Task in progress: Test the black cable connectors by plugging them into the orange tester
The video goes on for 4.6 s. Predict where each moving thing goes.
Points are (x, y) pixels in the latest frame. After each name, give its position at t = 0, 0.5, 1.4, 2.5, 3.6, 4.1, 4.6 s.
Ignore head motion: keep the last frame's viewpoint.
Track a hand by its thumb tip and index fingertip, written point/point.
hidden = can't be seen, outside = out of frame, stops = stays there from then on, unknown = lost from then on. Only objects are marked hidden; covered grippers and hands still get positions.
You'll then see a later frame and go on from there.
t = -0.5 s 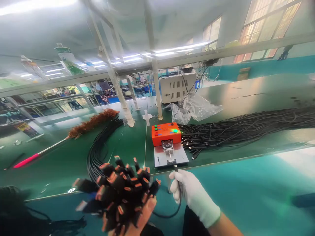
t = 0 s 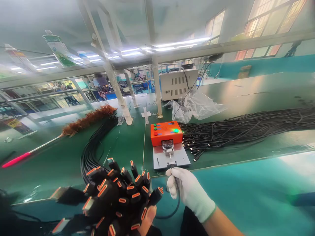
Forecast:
bundle of black cables with connectors: (118, 197) (121, 189) (135, 166) (144, 164) (147, 170) (149, 170) (147, 167)
right hand: (171, 169)/(168, 173) (171, 176)/(172, 182) (176, 172)/(178, 183) (171, 170)/(172, 178) (171, 169)/(170, 179) unknown

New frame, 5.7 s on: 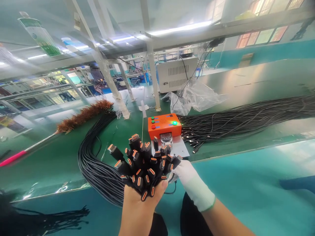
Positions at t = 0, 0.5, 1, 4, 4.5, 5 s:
bundle of black cables with connectors: (144, 167) (146, 166) (143, 164) hidden hidden (131, 182)
left hand: (165, 177)/(164, 168) (166, 175)/(167, 161) (163, 177)/(161, 167) unknown

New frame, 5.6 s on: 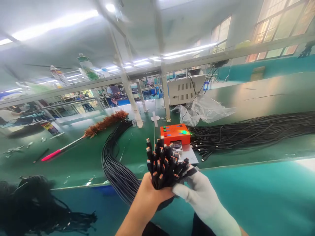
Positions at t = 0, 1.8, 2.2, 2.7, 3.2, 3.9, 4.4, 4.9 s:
bundle of black cables with connectors: (165, 167) (152, 166) (169, 167) (159, 162) (163, 165) (134, 174) (138, 179) (138, 179)
left hand: (179, 190)/(180, 176) (170, 179)/(168, 176) (180, 182)/(177, 164) (169, 180)/(167, 171) (178, 186)/(175, 180) (165, 180)/(163, 186) (169, 184)/(165, 187) unknown
right hand: (174, 186)/(171, 174) (180, 167)/(181, 175) (171, 177)/(170, 174) (173, 177)/(172, 177) (178, 175)/(174, 166) (182, 167)/(179, 173) (181, 163)/(178, 171) (186, 173)/(187, 174)

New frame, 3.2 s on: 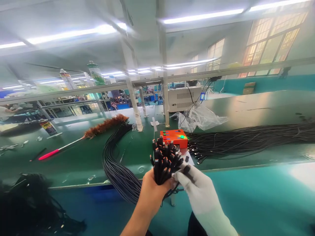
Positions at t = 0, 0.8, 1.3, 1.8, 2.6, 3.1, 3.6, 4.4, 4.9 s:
bundle of black cables with connectors: (165, 163) (140, 168) (142, 175) (142, 175) (144, 175) (148, 173) (151, 170) (148, 178) (152, 172)
left hand: (177, 181)/(175, 176) (166, 175)/(165, 181) (169, 180)/(165, 184) unknown
right hand: (178, 170)/(174, 164) (180, 168)/(178, 174) (179, 165)/(177, 172) (184, 174)/(184, 176) (181, 170)/(178, 177) (180, 166)/(176, 172) (183, 173)/(186, 181) (179, 175)/(180, 178) (179, 171)/(181, 173)

